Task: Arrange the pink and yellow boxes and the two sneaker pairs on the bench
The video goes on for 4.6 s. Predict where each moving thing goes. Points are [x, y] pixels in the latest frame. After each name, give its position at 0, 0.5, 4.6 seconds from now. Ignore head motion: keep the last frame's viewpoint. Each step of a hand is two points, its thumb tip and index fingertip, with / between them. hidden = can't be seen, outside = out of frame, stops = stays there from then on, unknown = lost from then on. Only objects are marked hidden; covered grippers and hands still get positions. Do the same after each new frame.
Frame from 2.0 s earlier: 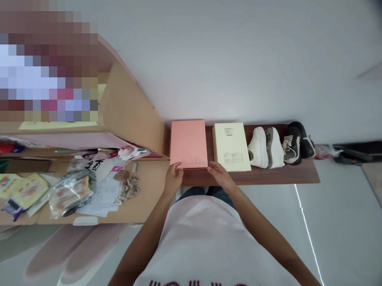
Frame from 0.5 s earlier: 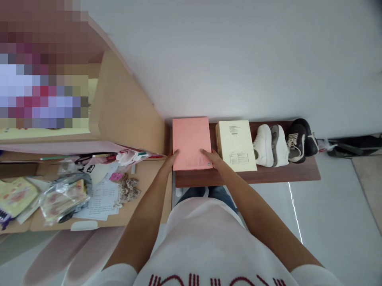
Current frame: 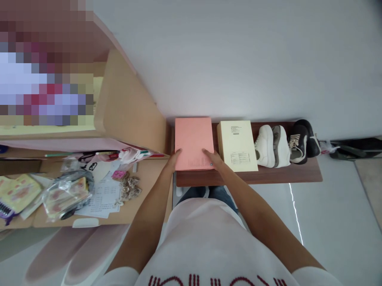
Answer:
left hand: [182, 148]/[183, 149] [173, 153]/[181, 154] [182, 152]/[176, 148]
right hand: [202, 149]/[205, 149] [207, 155]/[209, 152] [207, 151]/[212, 145]

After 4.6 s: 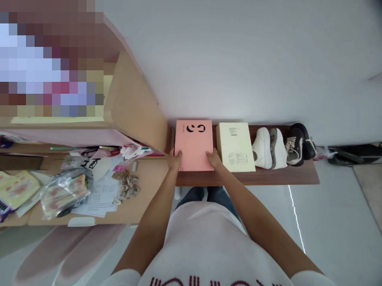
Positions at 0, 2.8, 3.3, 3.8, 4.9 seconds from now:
left hand: [181, 151]/[175, 148] [239, 159]/[225, 147] [224, 154]/[221, 151] [229, 151]/[228, 154] [223, 153]/[219, 152]

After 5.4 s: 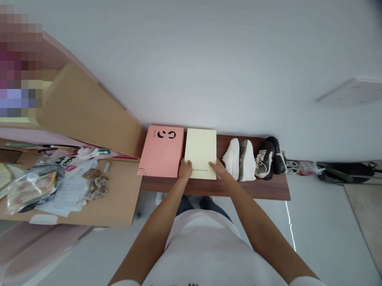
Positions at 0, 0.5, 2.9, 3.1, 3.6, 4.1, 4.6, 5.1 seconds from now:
white sneaker: [232, 158] [232, 158] [227, 150] [226, 150] [224, 150] stops
white sneaker: [248, 160] [248, 160] [243, 152] [242, 152] stops
left hand: [189, 161]/[186, 159] [204, 164]/[198, 154] [232, 168]/[233, 166] [230, 167]/[231, 166] [230, 166]/[231, 166] [229, 168]/[228, 165] [245, 168]/[243, 165] [261, 176]/[258, 169]
right hand: [208, 162]/[209, 158] [220, 160]/[224, 154] [243, 170]/[242, 168] [242, 169]/[241, 167] [240, 169]/[239, 167] [239, 168]/[239, 167] [252, 164]/[250, 162] [283, 168]/[280, 165]

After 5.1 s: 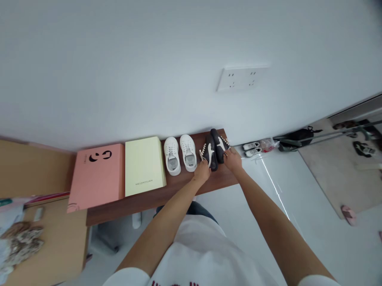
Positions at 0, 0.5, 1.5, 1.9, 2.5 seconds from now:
black sneaker with cream laces: [208, 153] [208, 153] [211, 144] stops
left hand: [209, 171]/[207, 164] [214, 173]/[211, 167] [216, 159]/[217, 158] [214, 158]/[215, 157] [216, 155]/[215, 152]

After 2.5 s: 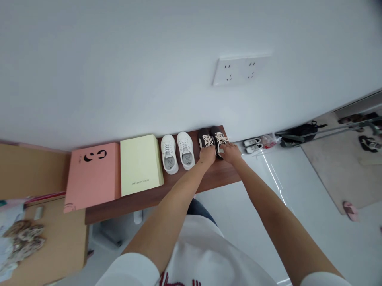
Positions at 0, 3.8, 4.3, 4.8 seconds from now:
pale yellow shoe box: [141, 164] [149, 164] [153, 173] [155, 163]
black sneaker with cream laces: [206, 141] [205, 154] stops
left hand: [213, 154]/[213, 151] [131, 182]/[133, 176] [148, 188]/[148, 178] [142, 176]/[136, 167]
right hand: [221, 154]/[220, 150] [159, 170]/[160, 169] [158, 169]/[173, 160] unknown

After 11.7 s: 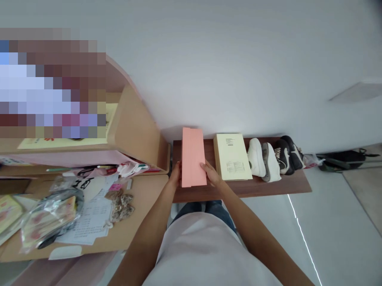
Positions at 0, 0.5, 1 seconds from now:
right hand: [201, 163]/[200, 157] [214, 160]/[215, 153] [205, 163]/[205, 161]

